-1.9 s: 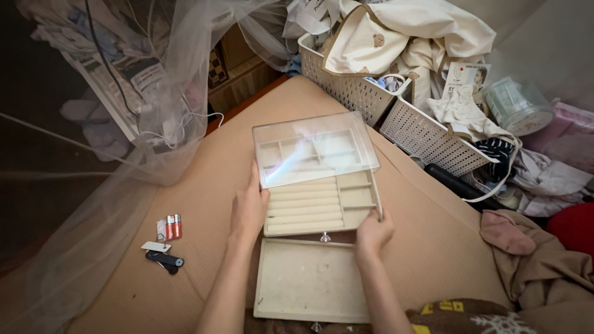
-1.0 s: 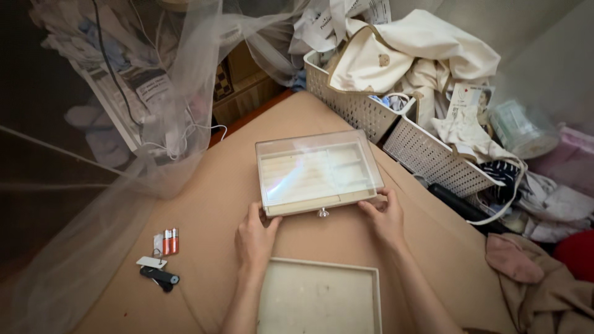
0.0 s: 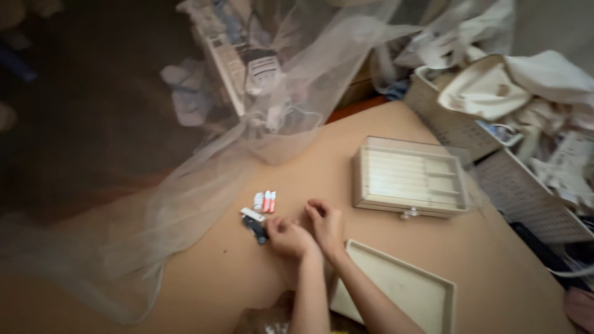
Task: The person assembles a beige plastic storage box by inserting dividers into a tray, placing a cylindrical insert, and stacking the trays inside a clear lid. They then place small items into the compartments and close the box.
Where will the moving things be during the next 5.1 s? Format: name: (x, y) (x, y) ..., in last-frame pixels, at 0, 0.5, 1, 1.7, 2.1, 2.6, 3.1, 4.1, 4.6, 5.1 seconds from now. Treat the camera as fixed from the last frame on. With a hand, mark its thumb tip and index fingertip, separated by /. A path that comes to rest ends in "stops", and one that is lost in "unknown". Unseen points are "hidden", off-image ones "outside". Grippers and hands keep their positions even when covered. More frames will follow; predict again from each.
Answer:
plain beige tray with knob: (397, 291) (397, 291) (397, 291) (397, 291) (397, 291) (397, 291) (404, 311) (458, 279) (489, 285) (481, 285)
pack of red and white batteries: (265, 201) (268, 199) (292, 203) (435, 228) (440, 217) (424, 192) stops
left hand: (286, 224)/(282, 217) (276, 219)/(271, 206) (278, 214)/(285, 207) (418, 225)/(419, 221) (430, 222)/(418, 211) (410, 226)/(405, 210) (356, 282)/(338, 282) (416, 278)/(394, 255) (407, 272)/(395, 252) (396, 272)/(391, 246)
right hand: (308, 207)/(310, 204) (282, 197)/(277, 189) (311, 200)/(306, 194) (447, 233)/(443, 225) (442, 218)/(443, 214) (426, 222)/(432, 209) (467, 309)/(455, 311) (534, 316)/(509, 293) outside/(580, 317) outside

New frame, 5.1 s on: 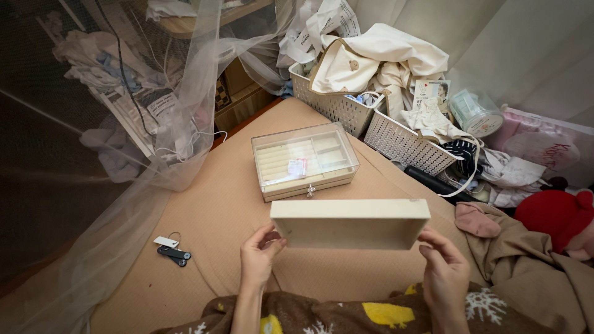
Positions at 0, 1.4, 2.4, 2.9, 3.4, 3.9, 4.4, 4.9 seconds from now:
plain beige tray with knob: (350, 225) (335, 215) (311, 188) (306, 174) stops
black clips with white tags: (174, 251) (174, 251) (174, 251) (174, 251) (161, 246) (221, 229) (287, 231) (296, 182)
left hand: (285, 241)/(278, 222) (286, 243)/(280, 228) (273, 227)/(261, 207) (273, 213)/(254, 194) (194, 243)/(173, 246) (237, 234)/(233, 228) (297, 232)/(292, 216) (287, 199)/(285, 189)
right hand: (425, 247)/(423, 236) (396, 243)/(397, 225) (362, 210)/(366, 192) (354, 193)/(360, 176) (358, 213)/(362, 205) (319, 234)/(315, 224) (314, 221)/(309, 209) (316, 183)/(316, 177)

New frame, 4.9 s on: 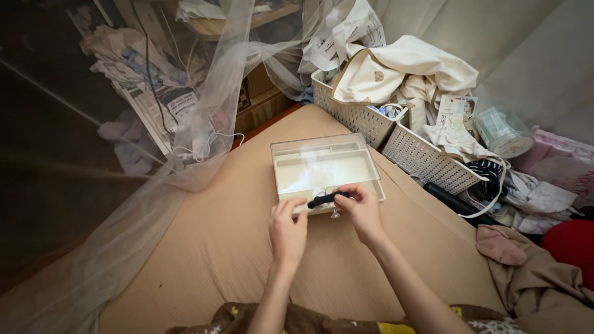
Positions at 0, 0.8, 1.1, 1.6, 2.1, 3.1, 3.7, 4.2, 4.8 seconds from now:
plain beige tray with knob: (328, 182) (327, 183) (327, 181) (327, 177) (324, 162) (323, 164) (327, 174) (324, 165) (322, 159)
black clips with white tags: (327, 199) (325, 192) (333, 147) stops
left hand: (307, 211)/(306, 200) (326, 212)/(318, 201) (309, 227)/(305, 223) (310, 212)/(314, 210) (305, 200)/(306, 195) (299, 205)/(287, 203) (331, 196)/(322, 194) (304, 202)/(285, 197) (300, 204)/(282, 189)
right hand: (337, 196)/(338, 189) (337, 198)/(342, 191) (340, 212)/(346, 211) (345, 203)/(355, 192) (363, 195)/(366, 186) (342, 199)/(351, 194) (333, 211)/(336, 207) (330, 198)/(334, 194) (326, 191)/(331, 187)

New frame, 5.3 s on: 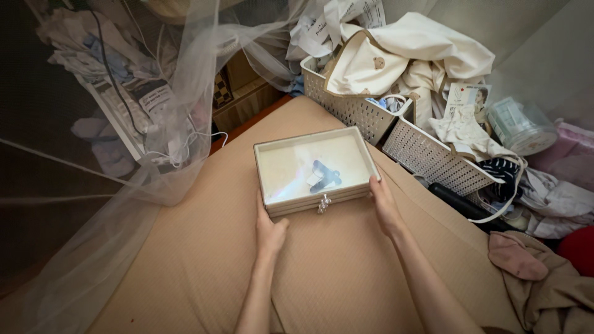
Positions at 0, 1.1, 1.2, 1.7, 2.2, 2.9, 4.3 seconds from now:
clear plastic drawer box: (316, 171) (378, 249) (376, 249) (376, 277) (379, 267) (356, 288) (340, 236)
plain beige tray with knob: (316, 166) (375, 230) (377, 232) (403, 264) (374, 256) (354, 291) (337, 211)
left hand: (284, 220)/(258, 185) outside/(254, 259) outside/(269, 270) outside/(364, 321) (298, 312)/(273, 289) (275, 314)/(261, 287) (274, 217)/(265, 200)
right hand: (373, 177)/(368, 170) (502, 293)/(467, 233) (495, 289)/(458, 235) (466, 280)/(429, 253) (478, 300)/(475, 252) outside/(467, 316) (403, 210)/(394, 210)

